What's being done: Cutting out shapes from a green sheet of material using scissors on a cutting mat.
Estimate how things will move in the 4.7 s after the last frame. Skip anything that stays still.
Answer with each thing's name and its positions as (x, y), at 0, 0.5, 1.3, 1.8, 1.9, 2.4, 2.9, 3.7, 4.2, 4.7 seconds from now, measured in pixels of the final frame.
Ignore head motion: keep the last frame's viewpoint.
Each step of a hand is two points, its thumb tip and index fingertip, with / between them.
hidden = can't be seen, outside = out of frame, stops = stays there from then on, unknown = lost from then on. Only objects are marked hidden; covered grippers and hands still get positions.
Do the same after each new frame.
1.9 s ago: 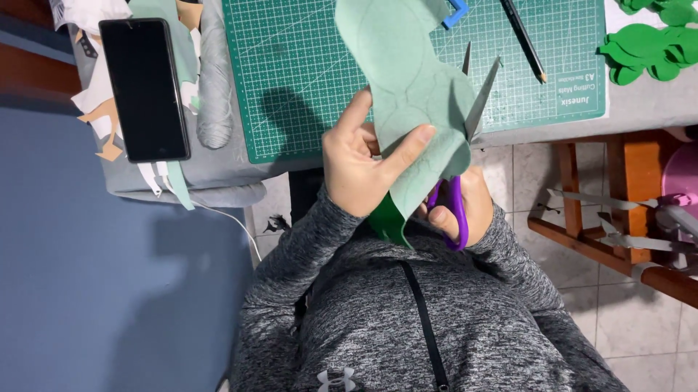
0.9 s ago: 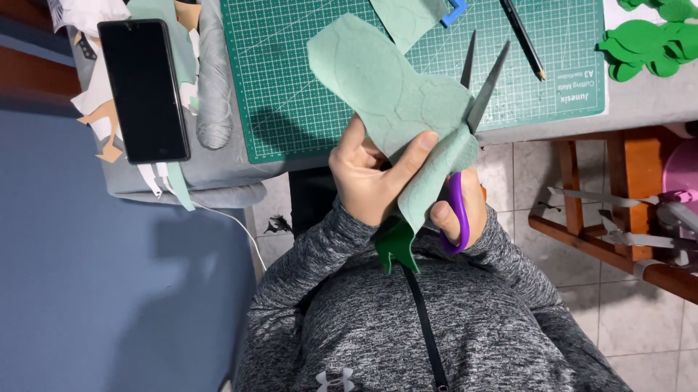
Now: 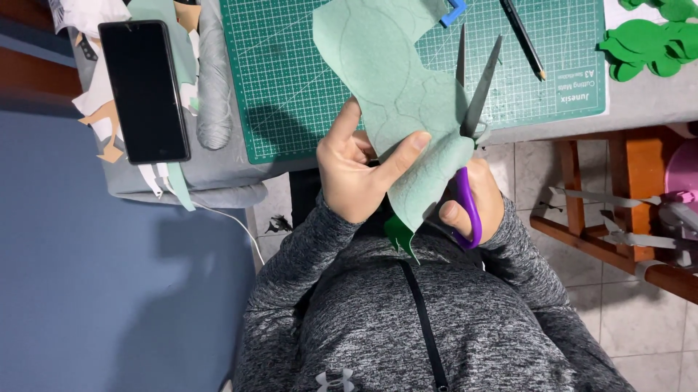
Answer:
purple-handled scissors: (465, 152) (466, 153) (464, 160) (462, 163) (463, 163) (468, 165) (473, 168) stops
pale green sheet with traced shapes: (406, 109) (406, 109) (406, 108) (405, 100) (410, 100) (416, 101) (430, 99) (441, 103) (443, 99) (441, 94)
left hand: (430, 138)/(398, 95) (424, 141)/(392, 88) (413, 142)/(373, 75) (413, 144)/(385, 79) (416, 147)/(390, 80) (414, 150)/(389, 71) (411, 150)/(394, 68) (410, 156)/(405, 72) (406, 157)/(411, 72) (411, 142)/(407, 63)
right hand: (444, 212)/(434, 197) (440, 215)/(445, 209) (440, 216)/(442, 198) (444, 225)/(438, 188) (448, 225)/(428, 161) (448, 230)/(455, 206) (454, 238)/(466, 208) (469, 240)/(472, 206) (473, 239)/(495, 209) (470, 231)/(495, 207)

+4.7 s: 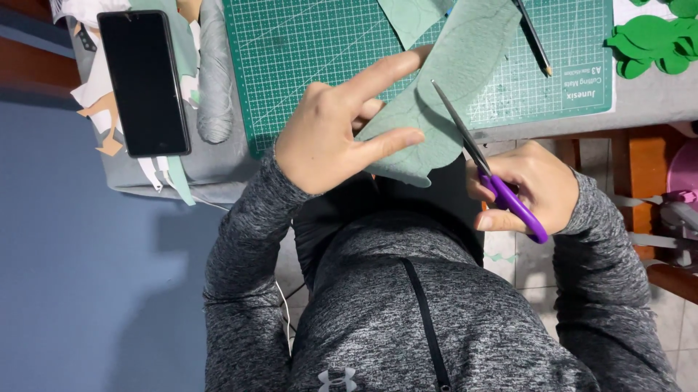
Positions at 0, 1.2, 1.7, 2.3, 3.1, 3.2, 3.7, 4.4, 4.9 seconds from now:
purple-handled scissors: (482, 164) (471, 167) (469, 162) (480, 160) (482, 154) (474, 151) (449, 150) (430, 161) (428, 156)
pale green sheet with traced shapes: (447, 89) (448, 108) (448, 97) (443, 106) (457, 93) (458, 84) (423, 60) (407, 75) (416, 57)
left hand: (416, 138)/(413, 57) (432, 147)/(413, 66) (422, 141)/(417, 30) (412, 131)/(483, 16) (429, 101)/outside (437, 70)/outside (420, 137)/(417, 140) (421, 125)/(403, 148) (410, 102)/(405, 119)
right hand: (474, 229)/(499, 205) (434, 212)/(438, 205) (445, 223)/(457, 206) (474, 226)/(492, 200) (469, 213)/(489, 202) (458, 205)/(471, 197) (424, 193)/(429, 192) (398, 195)/(416, 190) (402, 193)/(416, 189)

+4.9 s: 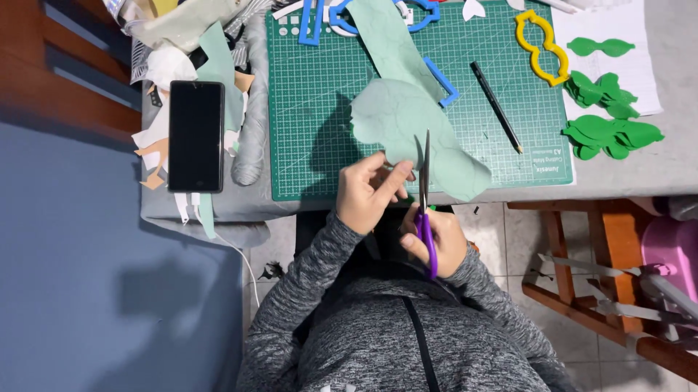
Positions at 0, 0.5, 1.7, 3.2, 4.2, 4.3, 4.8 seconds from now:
purple-handled scissors: (423, 209) (432, 209) (437, 212) (437, 213) (428, 219) (429, 219) (428, 213)
pale green sheet with traced shapes: (412, 133) (417, 135) (430, 148) (436, 150) (428, 154) (428, 151) (415, 141)
left hand: (408, 164)/(404, 177) (405, 163)/(398, 178) (405, 174)/(398, 191) (412, 168)/(389, 130) (407, 176)/(398, 147) (407, 176)/(396, 151) (412, 180)/(390, 156)
right hand: (401, 239)/(413, 238) (425, 253)/(426, 248) (427, 263)/(438, 247) (422, 254)/(435, 250) (411, 262)/(428, 249) (412, 261)/(428, 249) (409, 263)/(415, 247)

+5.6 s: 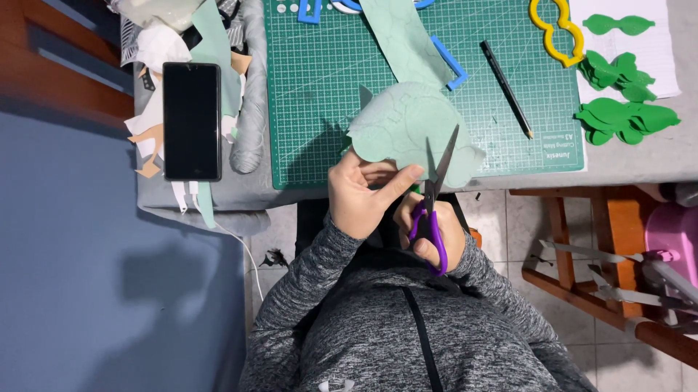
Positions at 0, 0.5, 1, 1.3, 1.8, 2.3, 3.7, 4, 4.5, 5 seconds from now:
purple-handled scissors: (430, 200) (430, 202) (432, 208) (436, 209) (438, 208) (443, 214) (448, 211) (442, 212) stops
pale green sheet with traced shapes: (412, 128) (409, 129) (410, 132) (412, 132) (416, 131) (417, 133) (436, 138) stops
left hand: (416, 170)/(393, 152) (415, 170)/(393, 156) (413, 173)/(388, 159) (412, 176)/(386, 154) (416, 179)/(394, 155) (411, 182)/(395, 149) (418, 182)/(404, 122) (415, 181)/(400, 127) (409, 181)/(398, 131) (412, 179)/(410, 126)
right hand: (417, 249)/(411, 233) (420, 249)/(414, 238) (416, 256)/(421, 244) (416, 257)/(427, 247) (427, 260)/(430, 245) (428, 264)/(442, 254) (435, 260)/(453, 253) (427, 258)/(444, 251) stops

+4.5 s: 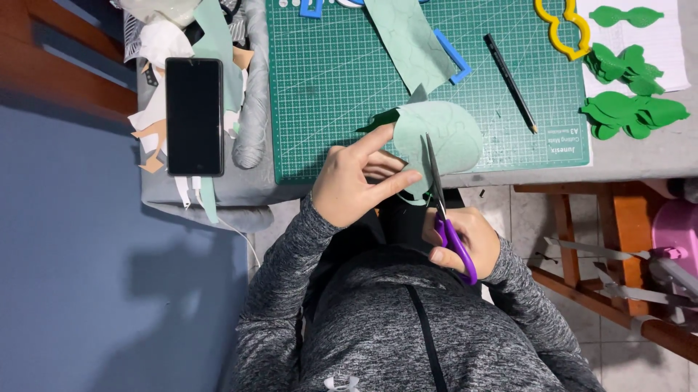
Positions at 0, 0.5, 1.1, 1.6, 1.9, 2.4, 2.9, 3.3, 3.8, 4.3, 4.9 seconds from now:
pale green sheet with traced shapes: (438, 139) (442, 136) (445, 140) (445, 141) (447, 144) (449, 149) (448, 153) (448, 155) (446, 155) (438, 150) (435, 148)
left hand: (412, 177)/(401, 126) (414, 175)/(412, 121) (414, 174)/(413, 119) (412, 175)/(414, 117) (411, 175)/(418, 117) (417, 181)/(425, 123) (416, 183)/(427, 127) (418, 186)/(431, 128) (416, 184)/(427, 128) (408, 173)/(416, 128) (410, 182)/(408, 172)
right hand: (426, 258)/(443, 250) (426, 256)/(443, 248) (430, 256)/(436, 242) (432, 254)/(448, 246) (439, 256)/(457, 247) (443, 256)/(458, 240) (452, 254)/(473, 239) (456, 254)/(478, 240) (451, 251)/(476, 239) (436, 249)/(461, 242) (416, 253)/(434, 252)

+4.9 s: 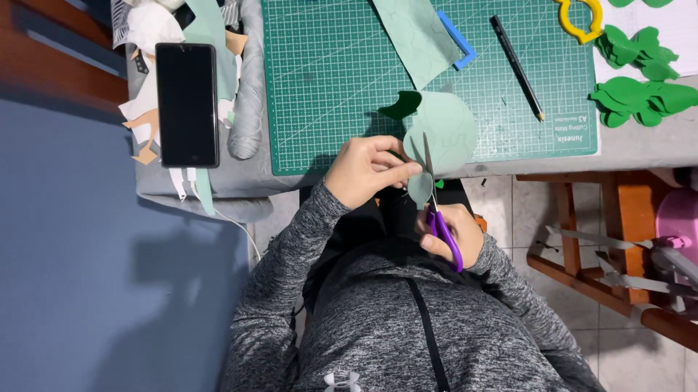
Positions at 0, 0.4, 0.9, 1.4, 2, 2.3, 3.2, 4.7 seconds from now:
left hand: (411, 169)/(410, 159) (413, 172)/(412, 167) (415, 172)/(415, 168) (415, 163)/(409, 157) (415, 162)/(414, 165) (419, 164)/(415, 169) (419, 166)/(419, 168) (421, 156)/(404, 118)
right hand: (417, 242)/(434, 241) (416, 246)/(430, 243) (416, 242)/(434, 244) (410, 241)/(432, 241) (411, 248)/(429, 242) (415, 253)/(428, 242) (414, 247)/(429, 241) (411, 241)/(422, 232)

